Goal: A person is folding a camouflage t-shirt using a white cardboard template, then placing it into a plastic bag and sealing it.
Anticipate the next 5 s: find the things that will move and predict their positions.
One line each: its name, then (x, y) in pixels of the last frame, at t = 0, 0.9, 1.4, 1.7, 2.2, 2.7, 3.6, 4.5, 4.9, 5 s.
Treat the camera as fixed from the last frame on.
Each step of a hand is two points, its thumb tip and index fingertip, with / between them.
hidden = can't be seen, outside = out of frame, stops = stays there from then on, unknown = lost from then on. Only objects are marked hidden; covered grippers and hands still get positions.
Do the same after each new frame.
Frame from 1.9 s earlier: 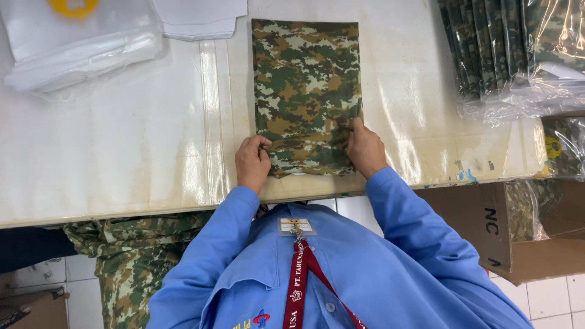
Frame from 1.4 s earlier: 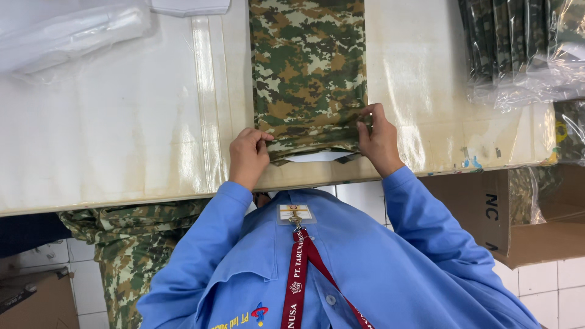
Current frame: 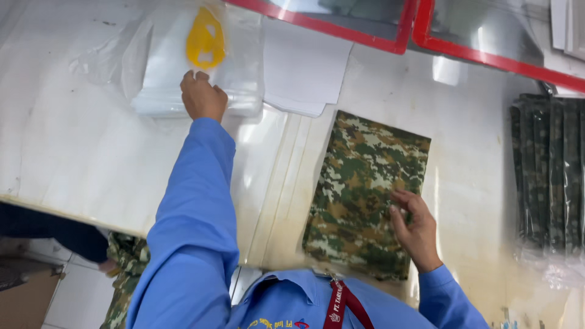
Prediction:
clear plastic bag with yellow emblem: (203, 53) (202, 55) (209, 118) (251, 159) (273, 178) (271, 195) (272, 203) (382, 177) (385, 182) (386, 180)
left hand: (218, 97)/(207, 88) (183, 83)/(175, 64) (232, 176)/(229, 159) (285, 219)/(261, 199) (296, 240)/(297, 224) (329, 236)/(334, 201) (293, 213)/(291, 224) (383, 290)/(378, 283) (365, 248)/(349, 262) (372, 250)/(362, 271)
right hand: (393, 213)/(394, 200) (349, 176)/(346, 174) (318, 171)/(309, 169) (316, 173)/(319, 170) (352, 193)/(350, 190) (345, 209)/(338, 199) (348, 224)/(356, 239) (367, 192)/(377, 184) (345, 239)/(347, 218) (345, 242)/(348, 209)

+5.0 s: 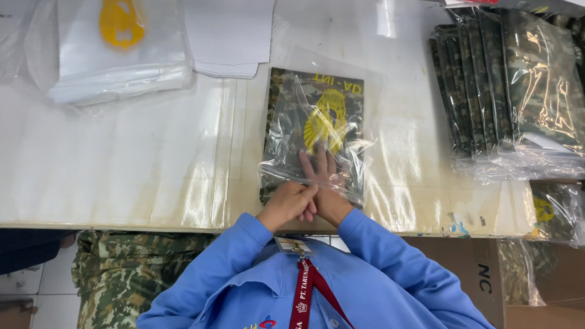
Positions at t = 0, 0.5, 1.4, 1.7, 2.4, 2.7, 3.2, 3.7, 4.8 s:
clear plastic bag with yellow emblem: (322, 126) (318, 109) (299, 148) (315, 117) (324, 1) (308, 22) (306, 50) (288, 66) (307, 53)
left hand: (320, 192)/(316, 213) (296, 190)/(276, 159) (294, 237)/(284, 200) (307, 158)/(283, 115) (304, 117)/(294, 77) (314, 139)/(304, 103) (294, 128)/(300, 118) (342, 88)/(344, 79) (260, 112)/(256, 104)
right hand: (302, 196)/(298, 165) (326, 190)/(351, 164) (314, 229)/(340, 200) (348, 154)/(382, 124) (313, 97)/(328, 66) (321, 114)/(328, 79) (357, 108)/(367, 95) (360, 105)/(364, 97) (360, 116)/(360, 113)

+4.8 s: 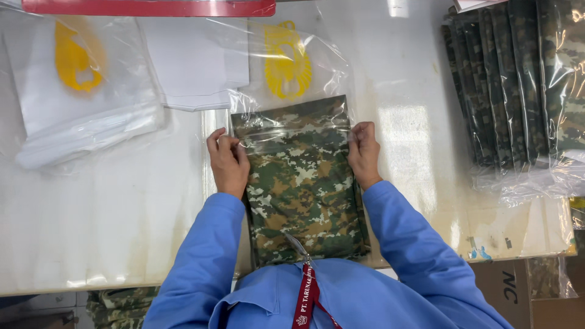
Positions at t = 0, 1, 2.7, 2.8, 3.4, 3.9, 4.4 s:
folded camouflage t-shirt: (299, 181) (311, 204) outside outside hidden hidden hidden
clear plastic bag with yellow emblem: (288, 73) (310, 206) outside outside hidden hidden hidden
left hand: (239, 153)/(234, 146) (251, 299)/(246, 304) (396, 217)/(390, 192) (347, 239)/(336, 216) outside outside (91, 324)/(79, 328)
right hand: (356, 139)/(356, 136) (361, 310)/(359, 312) outside unknown

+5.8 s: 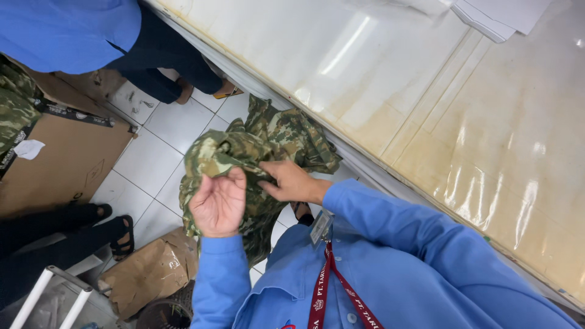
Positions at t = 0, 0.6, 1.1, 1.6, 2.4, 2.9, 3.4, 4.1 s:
camouflage t-shirt: (239, 187) (250, 188) (169, 206) (393, 126) (489, 168) (505, 171) (490, 159) (476, 165)
left hand: (205, 181)/(206, 155) (193, 148)/(191, 125) (138, 14)/outside outside (502, 54)/(498, 33) (451, 100)/(432, 88) (390, 96)/(394, 67) (412, 59)/(407, 55)
right hand: (265, 185)/(254, 173) (297, 176)/(288, 146) (295, 212)/(293, 203) outside outside outside outside (577, 190)/outside

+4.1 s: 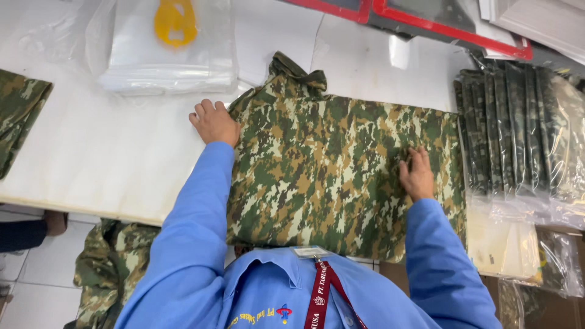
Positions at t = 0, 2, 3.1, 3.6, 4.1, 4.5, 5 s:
camouflage t-shirt: (340, 174) (327, 164) stops
white cardboard template: hidden outside (431, 179) (304, 160) (285, 166) (285, 162) (281, 166)
left hand: (226, 122)/(220, 120) (322, 207)/(258, 204) outside (232, 240)/(229, 242) (220, 245)/(216, 235) (225, 244)/(227, 235) (253, 158)/(244, 144)
right hand: (403, 169)/(415, 154) outside (450, 241)/(461, 241) (367, 184)/(373, 172) (344, 171)/(347, 159) (343, 169)/(346, 156) (348, 169)/(351, 157)

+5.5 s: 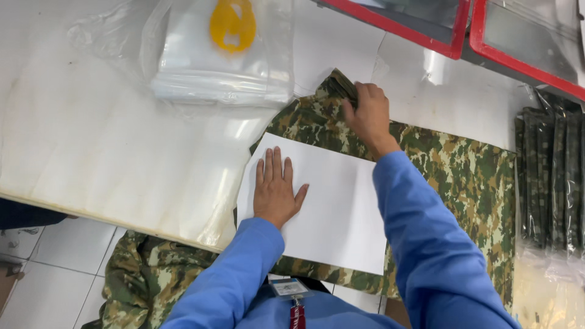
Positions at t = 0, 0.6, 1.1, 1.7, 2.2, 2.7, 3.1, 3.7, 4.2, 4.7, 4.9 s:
camouflage t-shirt: (375, 201) (388, 221) (402, 234) (416, 228) (411, 227) (399, 233) (398, 234) (384, 243) (381, 252) (404, 231) (419, 238)
left hand: (307, 191)/(288, 167) (310, 192)/(296, 165) (286, 196)/(302, 186) (295, 193)/(300, 196) (287, 196)/(296, 199) (279, 193)/(286, 198) (270, 197)/(275, 184) (236, 269)/(188, 266) (261, 317)/(252, 303) (290, 225)/(293, 204) (302, 238)/(304, 227)
right hand: (348, 107)/(361, 92) (364, 186)/(351, 180) (345, 257)/(334, 243) (527, 186)/(527, 174) (521, 242)/(522, 228) (484, 209)/(513, 199) (341, 248)/(335, 243) (507, 325)/outside outside (528, 265)/(524, 258) (541, 258)/(542, 252)

